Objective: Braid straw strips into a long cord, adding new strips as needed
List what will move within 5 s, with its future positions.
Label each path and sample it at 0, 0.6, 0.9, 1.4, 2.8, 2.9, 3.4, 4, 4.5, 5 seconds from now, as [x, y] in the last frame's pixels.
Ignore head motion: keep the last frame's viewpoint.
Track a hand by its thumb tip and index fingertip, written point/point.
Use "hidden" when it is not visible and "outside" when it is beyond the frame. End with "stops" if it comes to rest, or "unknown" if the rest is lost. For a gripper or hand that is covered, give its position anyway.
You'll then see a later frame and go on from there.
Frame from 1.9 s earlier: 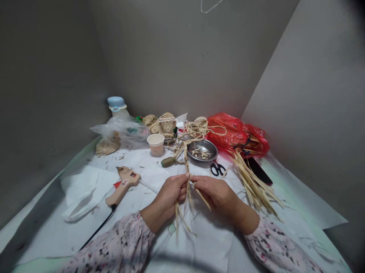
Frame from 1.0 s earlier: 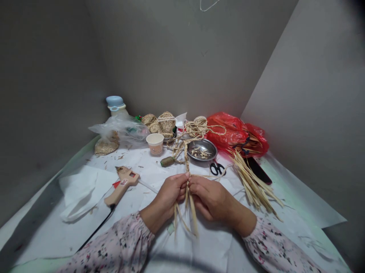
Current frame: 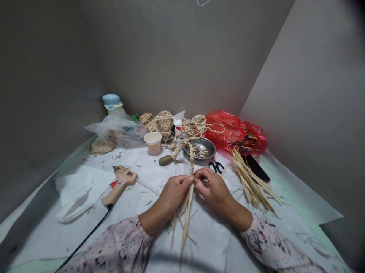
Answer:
braided straw cord: [192, 162] [193, 162] [192, 162] [193, 164] [201, 159] [202, 158] [194, 161] [193, 162] [185, 163] [185, 162]
left hand: [196, 178]/[192, 189] [196, 181]/[197, 189] [194, 181]/[197, 189] [192, 182]/[193, 193] [200, 195]/[199, 200] [201, 194]/[200, 199] [193, 176]/[194, 190] [195, 180]/[193, 191] [191, 175]/[186, 187] [190, 173]/[189, 181]
right hand: [198, 180]/[196, 182] [198, 178]/[192, 176] [196, 181]/[190, 182] [197, 183]/[192, 185] [199, 171]/[197, 176] [200, 170]/[200, 175] [195, 177]/[196, 182] [196, 179]/[194, 184] [192, 185]/[189, 185] [195, 189]/[189, 186]

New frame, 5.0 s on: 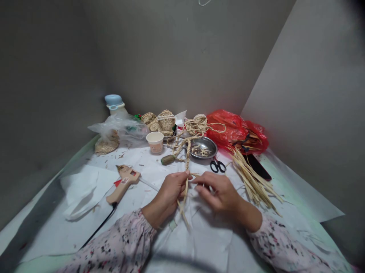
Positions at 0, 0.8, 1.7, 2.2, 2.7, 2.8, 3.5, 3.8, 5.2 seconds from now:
braided straw cord: [188, 161] [188, 160] [194, 161] [194, 161] [190, 159] [189, 159] [193, 158] [197, 159] [201, 160]
left hand: [193, 171]/[192, 180] [192, 172]/[192, 181] [196, 175]/[196, 184] [195, 174]/[195, 185] [194, 172]/[195, 183] [194, 171]/[195, 183] [197, 173]/[194, 183] [201, 176]/[199, 185] [192, 178]/[193, 184]
right hand: [199, 187]/[192, 184] [218, 183]/[215, 185] [198, 177]/[197, 178] [199, 178]/[194, 178] [196, 180]/[190, 175] [196, 180]/[189, 174] [203, 172]/[197, 168] [198, 175]/[192, 177] [200, 178]/[198, 181]

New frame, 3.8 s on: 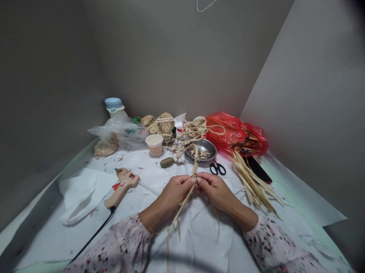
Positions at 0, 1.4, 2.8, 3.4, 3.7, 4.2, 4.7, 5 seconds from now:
braided straw cord: [196, 162] [200, 163] [205, 162] [197, 164] [196, 164] [191, 164] [189, 162] [205, 162]
left hand: [200, 179]/[198, 189] [191, 181]/[192, 187] [200, 190]/[199, 194] [196, 182]/[197, 193] [195, 180]/[193, 192] [192, 177]/[186, 189] [191, 175]/[190, 184] [200, 183]/[196, 196]
right hand: [197, 179]/[191, 181] [199, 181]/[197, 184] [202, 173]/[202, 178] [197, 181]/[197, 184] [199, 180]/[194, 182] [194, 189]/[193, 193] [195, 190]/[193, 191] [200, 176]/[201, 183]

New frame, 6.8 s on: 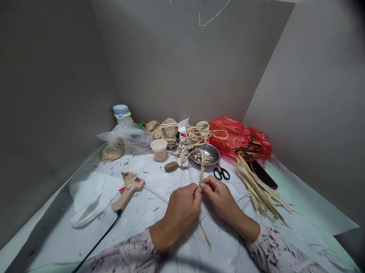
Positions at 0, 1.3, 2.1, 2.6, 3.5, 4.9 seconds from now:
braided straw cord: [202, 168] [206, 166] [202, 166] [201, 168] [194, 166] [206, 164]
left hand: [198, 189]/[200, 200] [203, 203]/[204, 201] [203, 185]/[205, 196] [205, 186]/[201, 198] [197, 181]/[194, 190] [207, 192]/[203, 204]
right hand: [202, 185]/[200, 188] [203, 181]/[201, 185] [202, 183]/[202, 187] [202, 186]/[200, 187] [197, 200]/[190, 193] [203, 175]/[201, 184]

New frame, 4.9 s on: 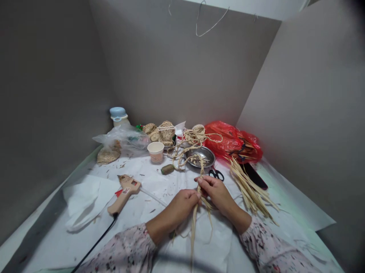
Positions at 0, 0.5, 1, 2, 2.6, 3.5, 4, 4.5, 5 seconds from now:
braided straw cord: [202, 168] [193, 169] [191, 169] [188, 170] [194, 171] [195, 172] stops
single straw strip: hidden hidden [242, 152] [202, 232] [193, 234] [201, 233] [189, 236] [185, 238] [184, 238]
left hand: [202, 195]/[198, 206] [198, 186]/[195, 196] [195, 185]/[194, 194] [194, 183]/[190, 193] [198, 186]/[195, 197] [200, 189]/[200, 198] [203, 191]/[202, 200] [201, 192]/[200, 200] [199, 192]/[198, 199]
right hand: [199, 178]/[197, 187] [243, 179]/[245, 179] [231, 160]/[228, 160] [200, 215]/[183, 209] [198, 190]/[194, 187] [199, 188]/[198, 189] [199, 188]/[199, 191] [202, 187]/[195, 185] [200, 190]/[195, 190]

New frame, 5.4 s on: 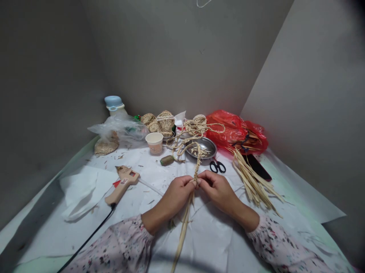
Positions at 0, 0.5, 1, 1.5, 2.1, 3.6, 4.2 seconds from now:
braided straw cord: [198, 163] [199, 163] [203, 161] [206, 159] [206, 160] [190, 160] [186, 158]
single straw strip: [183, 229] [183, 229] [171, 238] hidden hidden [177, 239] [177, 234]
left hand: [199, 182]/[197, 190] [197, 182]/[196, 191] [192, 179]/[192, 187] [200, 191]/[199, 197] [202, 194]/[201, 199] [190, 177]/[191, 186] [187, 170]/[187, 179]
right hand: [199, 181]/[196, 184] [199, 181]/[195, 184] [201, 179]/[199, 182] [202, 175]/[200, 179] [200, 174]/[201, 180] [196, 182]/[190, 180] [199, 185]/[195, 184]

